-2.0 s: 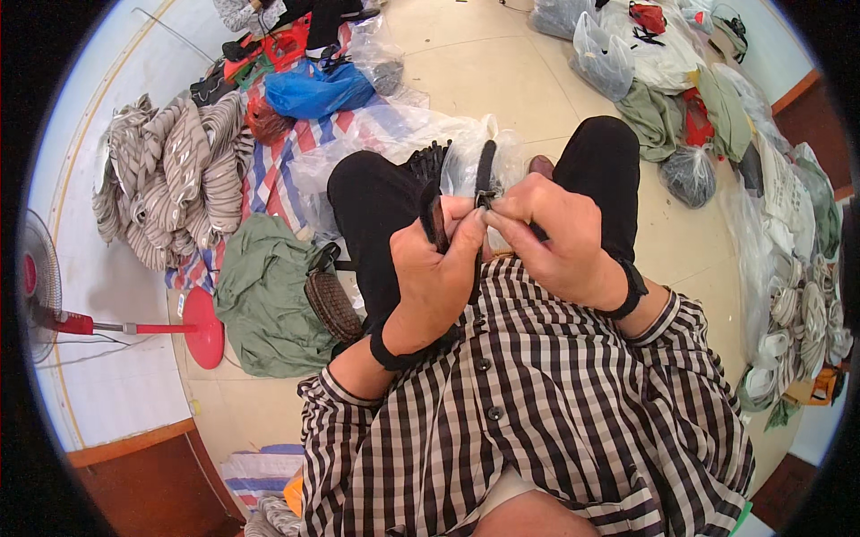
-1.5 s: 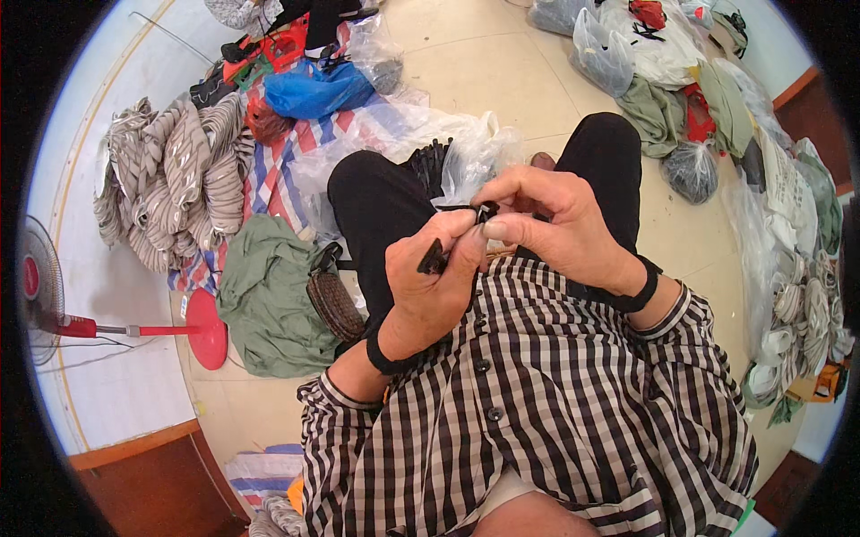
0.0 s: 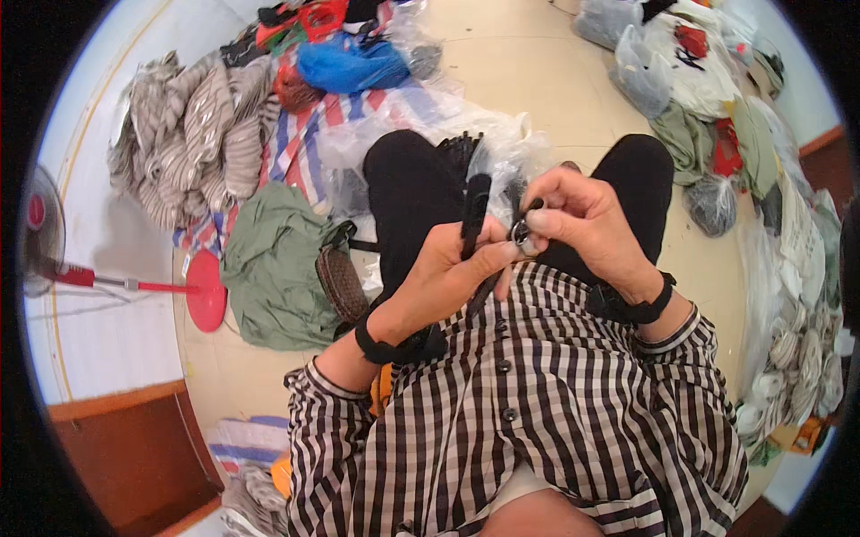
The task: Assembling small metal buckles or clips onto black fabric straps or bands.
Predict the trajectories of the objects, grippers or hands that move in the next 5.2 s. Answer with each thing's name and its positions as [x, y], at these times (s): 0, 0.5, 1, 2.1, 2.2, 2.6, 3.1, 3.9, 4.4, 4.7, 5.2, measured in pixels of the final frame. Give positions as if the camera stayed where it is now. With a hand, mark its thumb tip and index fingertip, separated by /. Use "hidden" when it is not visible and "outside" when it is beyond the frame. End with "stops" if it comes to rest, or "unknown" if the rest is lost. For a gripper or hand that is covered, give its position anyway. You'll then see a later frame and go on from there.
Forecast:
black strap with metal buckle: [524, 228] [521, 226] [382, 206] hidden hidden hidden hidden hidden hidden hidden hidden
black fabric strap: [473, 222] [495, 230] [363, 215] [407, 236] [422, 218] [433, 189] [524, 208] [549, 213] [489, 83] [499, 91] [556, 196]
small metal buckle: hidden hidden hidden hidden hidden hidden hidden hidden [515, 109] [552, 140] [649, 186]
left hand: [513, 244]/[508, 266] [503, 255]/[510, 260] [380, 225]/[383, 227] [408, 248]/[414, 246] [422, 237]/[427, 235] [444, 203]/[447, 206] [521, 215]/[529, 212] [537, 216]/[540, 216] [511, 107]/[523, 108] [550, 126]/[559, 107] [572, 200]/[588, 204]
right hand: [533, 222]/[517, 204] [523, 227]/[532, 225] [569, 162]/[566, 166] [538, 176]/[535, 185] [540, 167]/[541, 176] [564, 170]/[560, 176] [606, 114]/[602, 130] [586, 123]/[584, 130] [567, 137]/[564, 129] [554, 153]/[547, 129] [655, 202]/[648, 173]

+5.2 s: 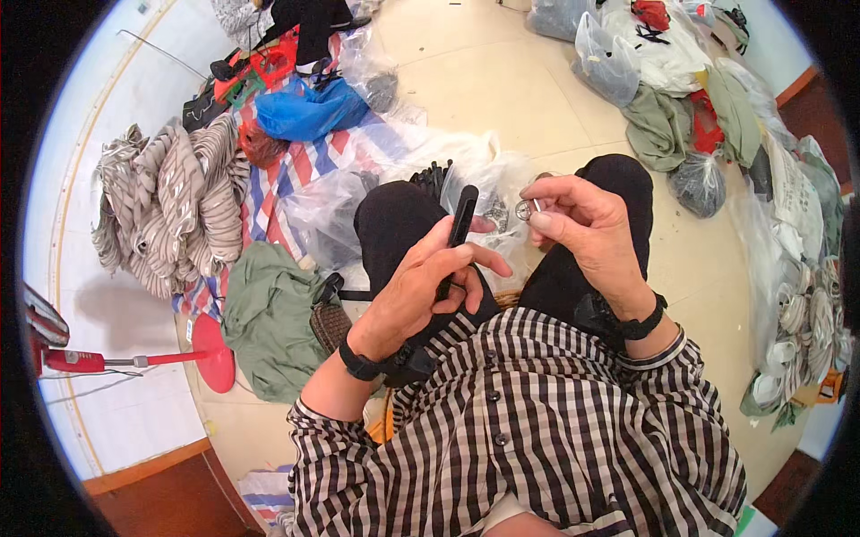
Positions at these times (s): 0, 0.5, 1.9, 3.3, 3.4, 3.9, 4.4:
black fabric strap: [458, 235] [488, 286] [503, 340] [503, 331] [500, 333] [503, 344] [499, 348]
small metal buckle: [528, 208] [553, 243] [517, 328] [515, 333] [512, 334] [520, 339] [515, 345]
left hand: [467, 238]/[490, 231] [491, 281]/[510, 287] [509, 326]/[515, 351] [486, 327]/[487, 329] [485, 328]/[486, 333] [475, 340]/[483, 353] [467, 344]/[468, 355]
right hand: [536, 220]/[527, 198] [563, 254]/[553, 227] [531, 328]/[517, 308] [521, 332]/[512, 321] [518, 335]/[509, 322] [519, 348]/[517, 331] [514, 348]/[514, 335]

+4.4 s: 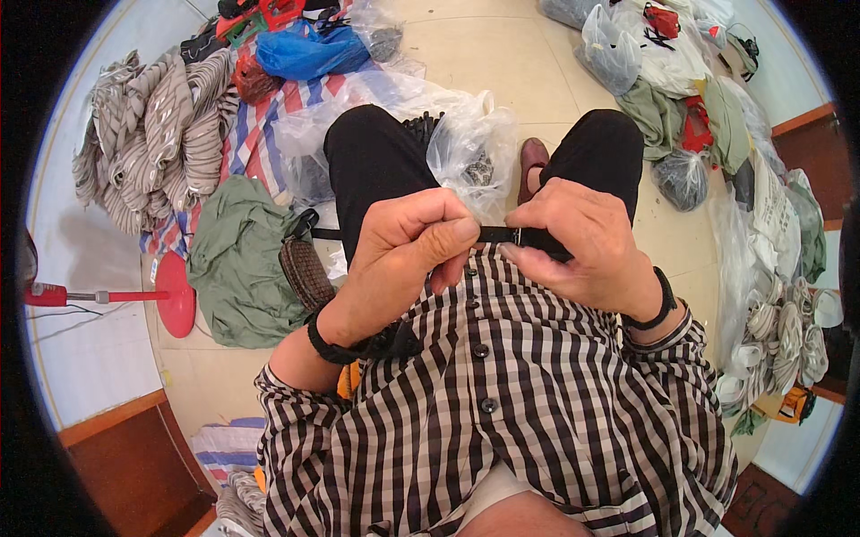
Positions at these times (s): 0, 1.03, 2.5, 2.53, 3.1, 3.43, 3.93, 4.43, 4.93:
black fabric strap: [503, 235] [516, 240] [501, 222] [502, 224] [484, 174] [504, 202] [497, 194] [505, 171] [491, 136]
small metal buckle: [519, 236] [522, 240] [503, 218] [502, 221] [479, 178] [505, 202] [517, 201] [487, 171] [494, 165]
left hand: [472, 221]/[469, 241] [497, 237]/[493, 261] [489, 232]/[482, 252] [491, 232]/[484, 255] [471, 187]/[466, 199] [503, 223]/[486, 221] [502, 177]/[481, 163] [485, 193]/[491, 205] [482, 168]/[492, 177]
right hand: [515, 245]/[521, 220] [530, 258]/[524, 228] [515, 229]/[515, 215] [515, 228]/[515, 213] [493, 189]/[500, 178] [514, 194]/[519, 194] [525, 183]/[526, 190] [513, 140]/[513, 145] [515, 140]/[502, 132]

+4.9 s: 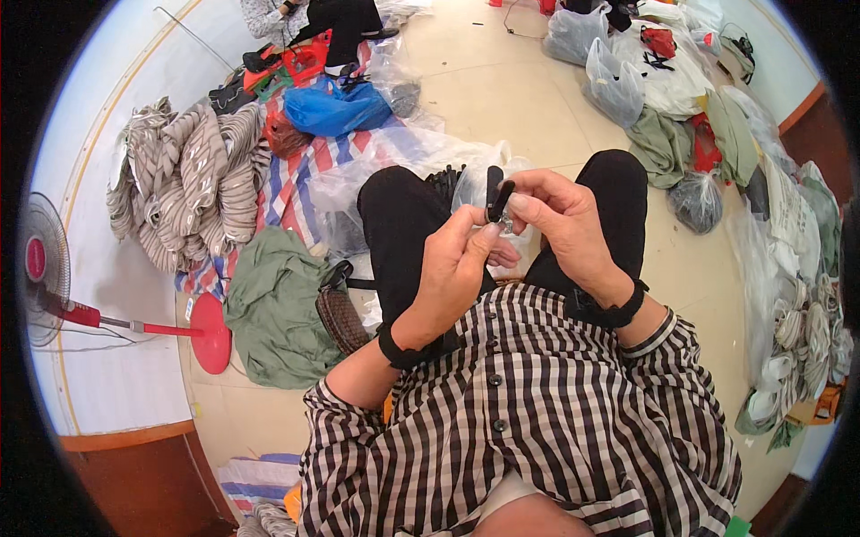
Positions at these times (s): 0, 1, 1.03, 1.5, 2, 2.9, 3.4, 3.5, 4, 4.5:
black fabric strap: [497, 197] [507, 180] [505, 177] [522, 185] [521, 188] [507, 199] [500, 216] [501, 221] [517, 236] [522, 243]
small metal buckle: [501, 222] [501, 200] [499, 197] [514, 206] [515, 205] [512, 215] [511, 227] [511, 231] [526, 246] [528, 250]
left hand: [491, 225]/[501, 232] [496, 211]/[507, 216] [497, 210]/[507, 216] [510, 215]/[514, 214] [513, 214]/[514, 216] [514, 228]/[509, 229] [516, 240]/[501, 241] [515, 242]/[500, 241] [526, 251]/[516, 248] [526, 258]/[518, 254]
right hand: [517, 200]/[506, 193] [526, 209]/[513, 204] [529, 209]/[516, 203] [533, 201]/[534, 214] [530, 203]/[529, 214] [533, 188]/[520, 192] [527, 210]/[516, 206] [528, 215]/[511, 210] [531, 252]/[521, 226] [537, 267]/[533, 236]

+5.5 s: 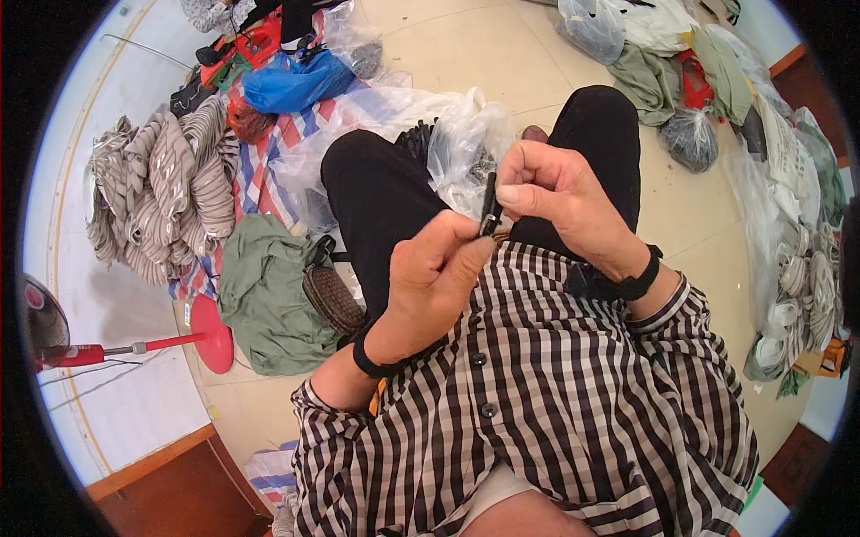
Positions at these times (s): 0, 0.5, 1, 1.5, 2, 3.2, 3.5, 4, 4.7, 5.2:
black fabric strap: [490, 208] [487, 183] [354, 211] [400, 237] hidden hidden hidden hidden hidden hidden
small metal buckle: [490, 223] [477, 198] hidden hidden hidden hidden hidden hidden hidden hidden
bunch of black fabric straps: hidden hidden hidden hidden [401, 158] [403, 162] [408, 159] [405, 153] [401, 156] [408, 179]
left hand: [482, 243]/[481, 243] [464, 217]/[467, 217] [359, 224]/[357, 222] [402, 251]/[400, 252] [405, 205]/[404, 200] [400, 178]/[397, 178] [406, 169]/[406, 169] [399, 159]/[402, 156] [400, 166]/[397, 158] [414, 192]/[410, 195]
right hand: [503, 192]/[506, 193] [493, 180]/[498, 181] [529, 103]/[527, 114] [541, 108]/[541, 118] [526, 127]/[529, 139] [514, 144]/[525, 158] [509, 149]/[520, 160] [512, 152]/[522, 165] [506, 156]/[515, 167] [503, 159]/[510, 168]

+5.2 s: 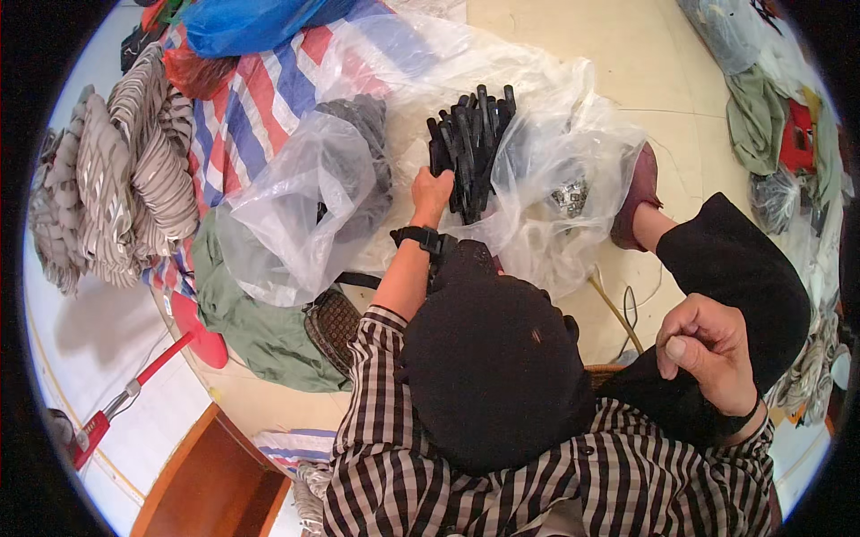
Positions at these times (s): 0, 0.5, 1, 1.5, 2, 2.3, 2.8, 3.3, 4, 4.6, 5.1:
bunch of black fabric straps: [437, 154] [428, 149] [438, 150] [446, 252] [635, 534] outside [632, 525] [679, 450] [497, 364] [527, 370] [548, 377]
small metal buckle: hidden hidden hidden hidden hidden hidden hidden hidden [555, 190] [562, 189] [610, 248]
left hand: [444, 173]/[436, 172] [438, 168]/[433, 170] [447, 162]/[455, 164] [447, 261]/[459, 253] [624, 516]/[634, 491] [618, 520]/[639, 481] [646, 501]/[647, 482] [717, 405]/[705, 363] [515, 379]/[552, 341] [531, 360]/[573, 319] [582, 345]/[593, 318]
right hand: [671, 343]/[668, 344] [674, 348]/[670, 347] [684, 344]/[677, 346] [685, 357]/[670, 339] [711, 475]/[696, 463] [718, 500]/[706, 488] [670, 491]/[664, 473] [609, 134]/[600, 145] [557, 206]/[561, 191] [561, 200]/[562, 199] [616, 264]/[600, 259]

